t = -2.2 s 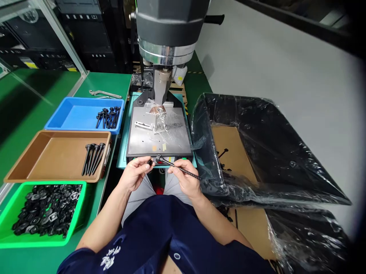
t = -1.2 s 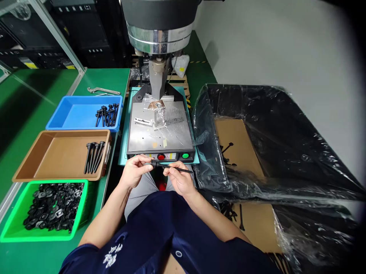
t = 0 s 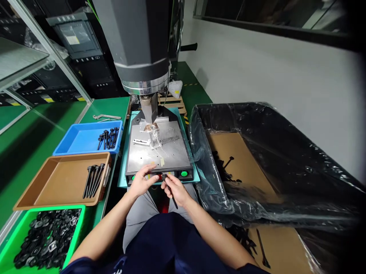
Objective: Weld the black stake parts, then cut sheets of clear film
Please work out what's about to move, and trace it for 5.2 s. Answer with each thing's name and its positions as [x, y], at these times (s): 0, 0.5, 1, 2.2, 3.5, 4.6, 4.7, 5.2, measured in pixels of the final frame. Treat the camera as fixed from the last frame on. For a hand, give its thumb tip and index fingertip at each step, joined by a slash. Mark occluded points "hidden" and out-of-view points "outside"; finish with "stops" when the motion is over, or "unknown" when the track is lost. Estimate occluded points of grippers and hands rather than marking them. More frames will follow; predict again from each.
black plastic stake: [170, 192] [169, 177] [160, 157] [155, 136] stops
small black plastic cap: [163, 177] [165, 164] hidden hidden [153, 129] stops
clear plastic film sheet: [153, 135] [153, 135] [151, 146] [160, 138] [165, 141] [165, 141] [165, 141] [158, 141]
left hand: [157, 176]/[156, 166] [147, 139]/[143, 136] [145, 144]/[143, 139] [146, 142]/[144, 136] [151, 142]/[145, 135] [151, 150]/[147, 144] [150, 153]/[145, 146] [131, 178]/[125, 170]
right hand: [165, 178]/[163, 181] [164, 161]/[164, 163] [155, 144]/[157, 145] [153, 128]/[151, 125] [163, 143]/[160, 141] [171, 153]/[168, 151] [172, 154]/[169, 152] [186, 173]/[189, 163]

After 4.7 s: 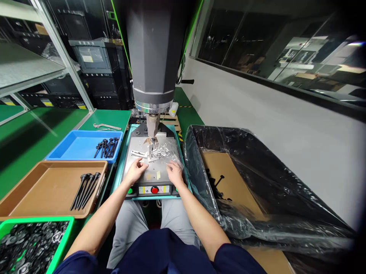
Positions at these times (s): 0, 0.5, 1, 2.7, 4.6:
left hand: [148, 164]/[143, 157] [126, 189]/[120, 180] [130, 188]/[122, 180] outside/[230, 268] [146, 168]/[148, 165]
right hand: [168, 167]/[165, 165] [180, 187]/[184, 178] [181, 188]/[188, 178] [115, 240]/[120, 239] [152, 185]/[151, 185]

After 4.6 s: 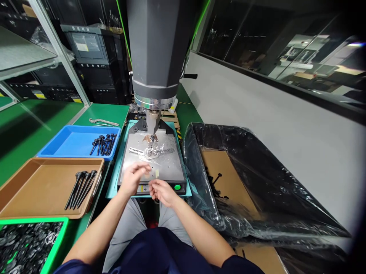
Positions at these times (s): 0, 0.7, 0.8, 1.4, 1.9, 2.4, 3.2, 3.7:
black plastic stake: [152, 145] [152, 145] [152, 145] [152, 145] [151, 167] [155, 185] [143, 191] [77, 191]
small black plastic cap: [153, 138] [153, 138] [153, 138] [154, 148] [155, 157] [152, 180] [144, 187] [82, 171]
left hand: [145, 168]/[147, 164] [148, 149]/[144, 141] [148, 148]/[144, 140] [148, 146]/[139, 137] [145, 150]/[140, 142] [135, 165]/[130, 160] [144, 191]/[144, 188] [81, 185]/[83, 181]
right hand: [150, 185]/[149, 185] [154, 161]/[156, 149] [155, 153]/[158, 143] [150, 138]/[151, 135] [155, 153]/[157, 154] [149, 188]/[151, 179] [136, 190]/[140, 184] [141, 201]/[146, 176]

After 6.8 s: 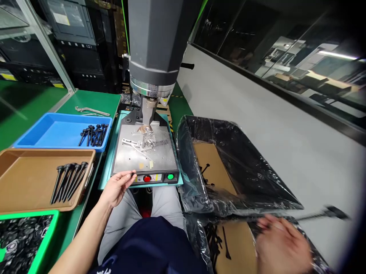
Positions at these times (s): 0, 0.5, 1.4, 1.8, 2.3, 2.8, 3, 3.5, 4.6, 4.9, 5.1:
clear plastic film sheet: [147, 138] [147, 138] [147, 138] [147, 138] [147, 138] [147, 139] [147, 138] [149, 140] [154, 140] stops
black plastic stake: [309, 217] [145, 188] [148, 188] [158, 196] [162, 196] [150, 194] [134, 188] [149, 148] [148, 138] stops
small black plastic cap: [133, 174] [135, 175] [142, 171] [157, 179] [159, 180] [144, 179] [128, 173] [150, 139] [148, 131] stops
left hand: [133, 175]/[131, 173] [134, 175]/[132, 170] [143, 175]/[141, 168] [157, 182]/[157, 178] [135, 140]/[130, 136] [143, 138]/[139, 140] [144, 137]/[144, 132] [144, 137]/[138, 127] [144, 137]/[138, 127] [145, 139]/[137, 128] [147, 138]/[137, 126]
right hand: [250, 209]/[265, 208] [153, 201]/[147, 194] [151, 201]/[146, 195] [160, 182]/[153, 181] [160, 179]/[156, 180] [144, 177]/[141, 178] [125, 171]/[123, 170] [148, 141]/[149, 137] [148, 128]/[147, 126] unknown

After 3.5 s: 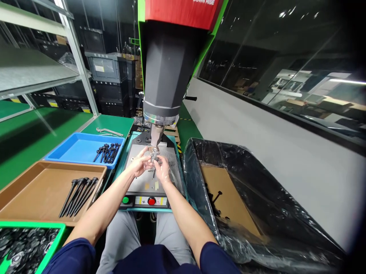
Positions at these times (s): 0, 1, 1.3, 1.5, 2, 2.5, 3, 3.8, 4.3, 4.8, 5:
clear plastic film sheet: [156, 160] [161, 160] [162, 158] [164, 159] [162, 163] [161, 164] [161, 166] [161, 165] [162, 168] [164, 166] [165, 166]
black plastic stake: [156, 167] [155, 158] stops
small black plastic cap: [157, 159] [156, 151] stops
left hand: [152, 157]/[148, 148] [152, 157]/[147, 147] [153, 159]/[146, 148] [155, 158]/[146, 146] [157, 158]/[147, 147] [155, 156]/[145, 146] [153, 156]/[143, 148] [144, 142]/[145, 142] [148, 152]/[144, 146] stops
right hand: [155, 161]/[156, 157] [157, 149]/[155, 147] unknown

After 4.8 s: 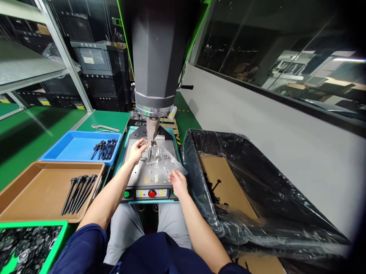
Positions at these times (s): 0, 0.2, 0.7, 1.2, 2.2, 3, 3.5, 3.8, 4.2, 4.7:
clear plastic film sheet: [162, 160] [163, 160] [158, 159] [158, 157] [157, 156] [156, 155] [156, 157] [156, 157] [155, 158] [158, 162]
left hand: [148, 145]/[145, 139] [147, 145]/[144, 139] [145, 144]/[143, 140] [146, 144]/[143, 140] [140, 142]/[141, 142] [138, 145]/[137, 142] [151, 151]/[153, 144] [149, 155]/[151, 148] [148, 157]/[150, 151] [160, 155]/[162, 150]
right hand: [172, 169]/[173, 171] [172, 171]/[172, 172] [172, 175]/[173, 175] [174, 181]/[176, 181] [174, 183]/[176, 182] [176, 187]/[178, 186] [174, 191]/[175, 192] [173, 192]/[174, 193] stops

